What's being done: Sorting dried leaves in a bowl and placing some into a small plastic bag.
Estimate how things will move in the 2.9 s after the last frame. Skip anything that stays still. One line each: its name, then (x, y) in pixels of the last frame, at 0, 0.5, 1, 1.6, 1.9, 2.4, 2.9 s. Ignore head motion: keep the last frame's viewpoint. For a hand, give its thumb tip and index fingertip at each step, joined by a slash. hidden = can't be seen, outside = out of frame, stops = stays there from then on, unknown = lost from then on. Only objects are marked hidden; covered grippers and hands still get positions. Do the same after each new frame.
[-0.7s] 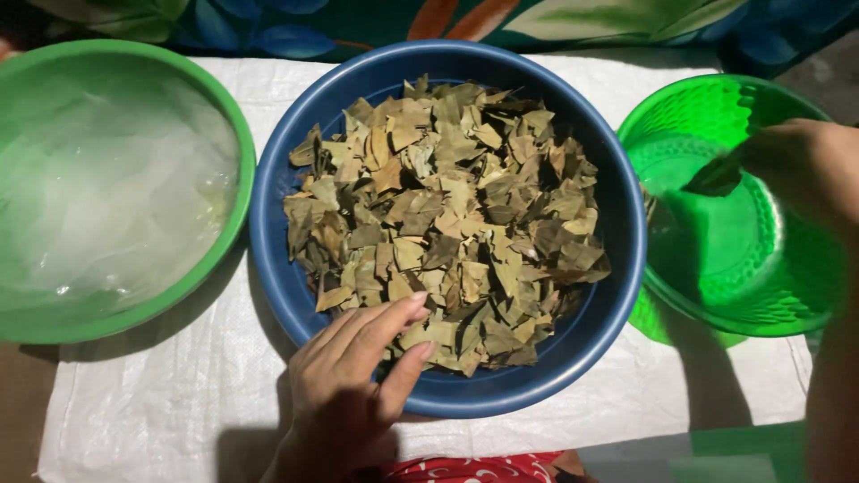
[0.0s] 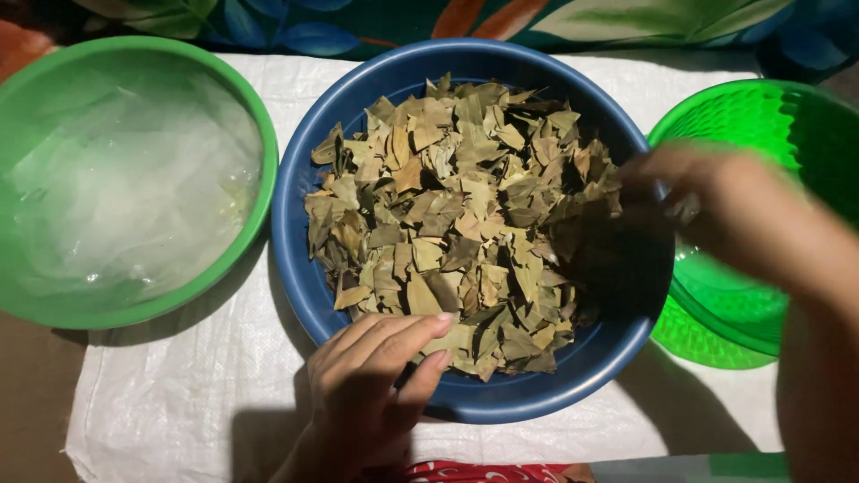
small clear packet of dried leaves: (720, 188) (685, 192) stops
small bunch of dried leaves: hidden hidden hidden (538, 278) (563, 247) (529, 303) (507, 327)
left hand: (441, 344)/(445, 321) (137, 207)/(108, 171) (128, 175)/(135, 173) (77, 112)/(61, 115) (121, 163)/(47, 103) (487, 368)/(472, 321) (471, 331)/(473, 334)
right hand: (633, 219)/(616, 186) (518, 332)/(494, 261) (545, 280)/(531, 258) (548, 284)/(562, 281) (579, 253)/(597, 261) (542, 301)/(557, 278) (514, 340)/(529, 270)

